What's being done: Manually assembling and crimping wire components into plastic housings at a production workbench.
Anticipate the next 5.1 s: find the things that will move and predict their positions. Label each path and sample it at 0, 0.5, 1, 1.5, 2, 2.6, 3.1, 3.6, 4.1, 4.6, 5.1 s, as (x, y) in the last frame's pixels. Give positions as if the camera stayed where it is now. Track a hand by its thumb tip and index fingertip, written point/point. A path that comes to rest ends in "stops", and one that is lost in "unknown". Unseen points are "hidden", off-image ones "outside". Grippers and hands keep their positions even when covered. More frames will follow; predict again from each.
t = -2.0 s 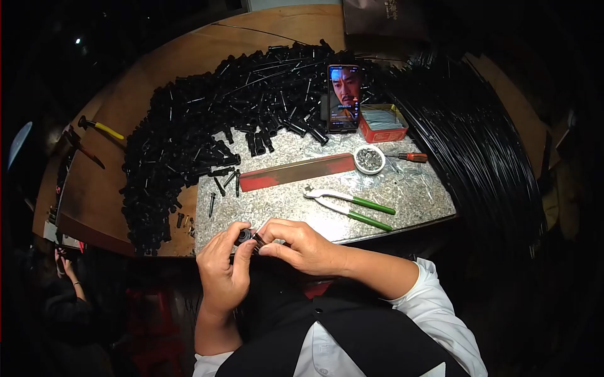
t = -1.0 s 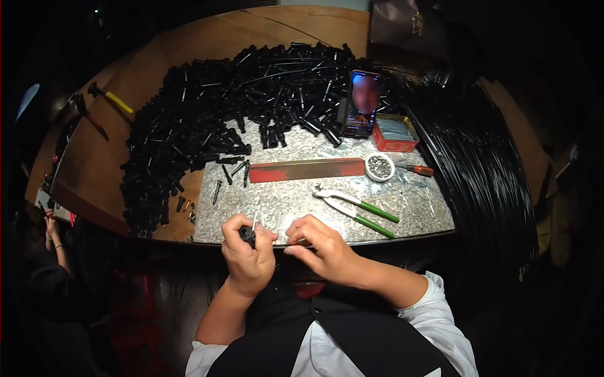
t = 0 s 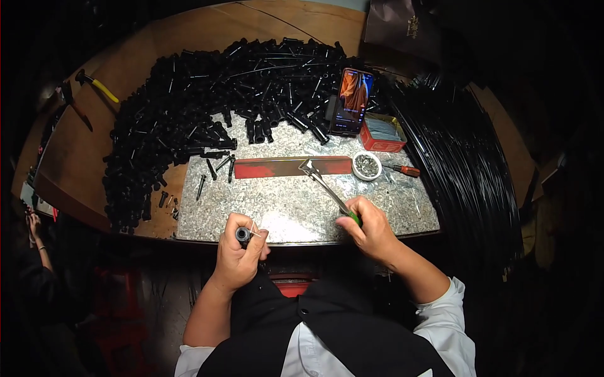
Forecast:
green-handled pincers: (338, 200) (323, 212) (316, 217) (318, 230) (317, 278) (319, 269) (316, 263) (318, 259) (334, 239) (354, 159) (350, 157)
umbrella rib assembly with black plastic hub: (244, 237) (247, 238) (258, 237) (252, 239) (254, 256) (261, 255) (264, 257) (265, 253) (258, 251) (256, 262) (255, 259)
left hand: (263, 232)/(252, 232) (287, 254)/(251, 218) (291, 250)/(260, 211) (291, 244)/(268, 227) (283, 283)/(272, 253) (291, 283)/(277, 252) (292, 287)/(281, 249) (294, 274)/(284, 245) (293, 267)/(275, 234) (291, 283)/(271, 238) (289, 277)/(269, 236)
right hand: (340, 220)/(354, 218) (342, 213)/(346, 196) (340, 211)/(342, 198) (346, 233)/(349, 225) (331, 305)/(323, 280) (334, 287)/(326, 257) (342, 276)/(315, 254) (326, 272)/(329, 257) (341, 241)/(346, 235) (372, 170)/(371, 166) (366, 166)/(367, 165)

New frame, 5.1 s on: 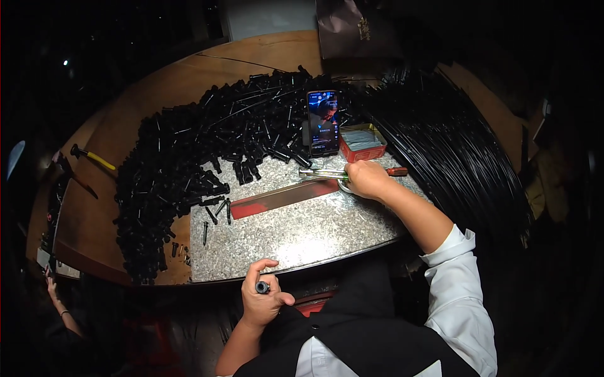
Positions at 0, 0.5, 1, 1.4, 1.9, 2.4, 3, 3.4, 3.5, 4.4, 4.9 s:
green-handled pincers: (336, 174) (326, 183) (274, 279) (275, 284) (275, 275) (285, 271) (294, 282) (295, 280) (295, 280) (307, 272) (311, 271)
umbrella rib assembly with black plastic hub: (263, 287) (261, 282) (261, 282) (261, 286) (264, 284) (263, 285) (260, 286) (257, 285) (257, 285) (229, 286) (243, 282)
left hand: (296, 298)/(273, 265) (295, 290)/(266, 258) (296, 302)/(287, 274) (298, 293)/(293, 281) (295, 303)/(284, 267) (290, 303)/(270, 258) (289, 296)/(267, 259) (285, 295)/(265, 258) (287, 295)/(263, 256) (251, 300)/(235, 258) (274, 290)/(256, 262)
right hand: (354, 179)/(355, 177) (338, 192)/(335, 188) (279, 282)/(278, 274) (279, 289)/(279, 278) (274, 285)/(276, 276) (272, 283)/(274, 277) (271, 286)/(276, 283) (271, 288)/(278, 283) (271, 287)/(276, 283) (313, 286)/(293, 262) (320, 273)/(290, 256)

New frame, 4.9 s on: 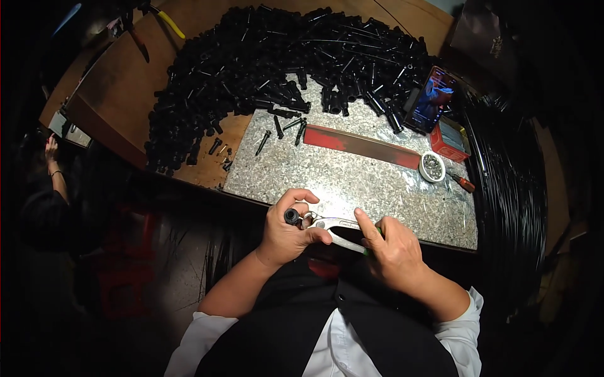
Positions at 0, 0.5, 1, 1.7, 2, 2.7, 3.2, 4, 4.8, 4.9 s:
green-handled pincers: (351, 234) (356, 235) (355, 234) (361, 246) (361, 249) (397, 205) stops
umbrella rib assembly with black plastic hub: (293, 217) (301, 221) (302, 221) (304, 229) (301, 226) hidden hidden hidden hidden hidden
bundle of black umbrella ribs: hidden hidden hidden hidden hidden hidden hidden (502, 173) (519, 162) (518, 159)
left hand: (331, 242)/(314, 200) (339, 246)/(320, 205) (339, 245)/(322, 205) (340, 247)/(328, 216) (324, 229)/(318, 200) (106, 187)/(125, 183) (213, 210)/(210, 205) (279, 226)/(274, 216) (382, 205)/(388, 187) (383, 206)/(389, 187)
right hand: (370, 242)/(358, 212) (379, 243)/(364, 210) (385, 243)/(367, 212) (388, 252)/(365, 227) (379, 266)/(366, 227) (473, 189)/(482, 190) (488, 189)/(492, 184) (491, 182)/(494, 179) (512, 164)/(514, 171) (513, 165)/(515, 171)

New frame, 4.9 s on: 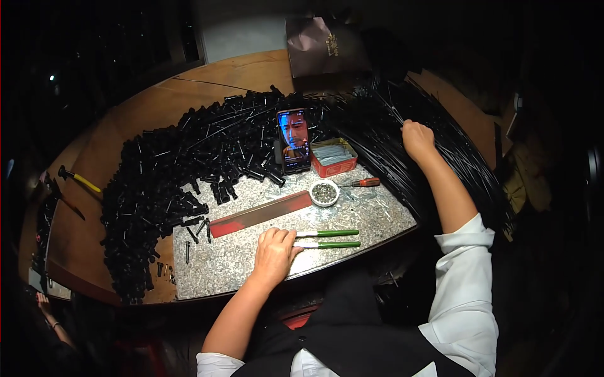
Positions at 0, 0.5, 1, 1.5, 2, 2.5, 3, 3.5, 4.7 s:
bundle of black umbrella ribs: (405, 123) (417, 84) (331, 119) (279, 150) (248, 190) (246, 213) (208, 223) (197, 212) (218, 208)
left hand: (302, 249)/(296, 233) (313, 249)/(306, 231) (264, 201)/(242, 184) (212, 193)/(224, 217) (179, 193)/(201, 199) (272, 240)/(213, 210) (196, 199)/(194, 191) (203, 199)/(208, 193) (243, 212)/(236, 181)
right hand: (403, 132)/(410, 134) (423, 87)/(426, 92) (348, 137)/(363, 151) (294, 167)/(299, 178) (287, 202)/(274, 191) (273, 215)/(274, 204) (298, 206)/(301, 195) (374, 147)/(375, 146) (266, 179)/(261, 171)

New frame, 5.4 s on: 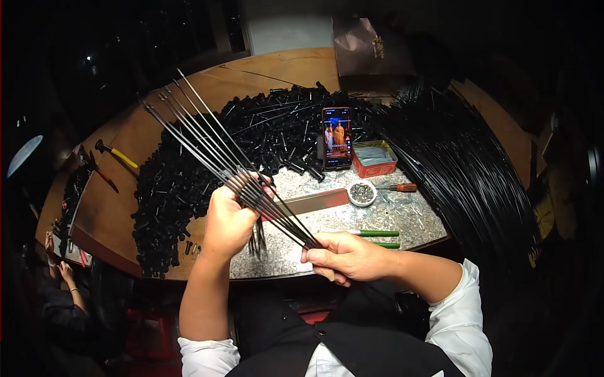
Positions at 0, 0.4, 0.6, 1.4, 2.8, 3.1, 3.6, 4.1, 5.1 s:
bundle of black umbrella ribs: (247, 191) (260, 178) (281, 233) (292, 251) (293, 248) (297, 244) stops
left hand: (267, 194)/(269, 182) (277, 178)/(285, 165) (284, 245)/(304, 230) (300, 284)/(300, 251) (305, 287)/(312, 255) (306, 278)/(309, 246) (317, 285)/(309, 242) unknown
right hand: (308, 255)/(302, 261) (319, 266)/(320, 274) (318, 292)/(323, 295) (320, 293)/(322, 285) (313, 286)/(308, 276) (319, 284)/(314, 272) (372, 172)/(374, 168) (375, 156)/(373, 155) (321, 186)/(311, 182)

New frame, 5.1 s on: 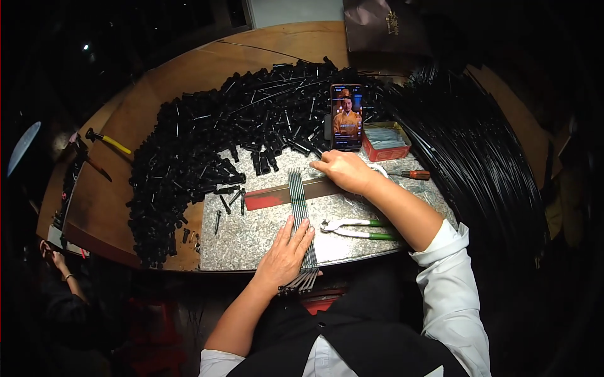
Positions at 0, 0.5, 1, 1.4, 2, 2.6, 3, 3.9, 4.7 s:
right hand: (328, 169)/(317, 164) (322, 174)/(311, 167) (321, 173)/(314, 167) (323, 169)/(321, 166) (309, 171)/(308, 168) (388, 139)/(384, 136) (389, 136)/(390, 134) (327, 169)/(324, 166) (321, 170)/(321, 168)

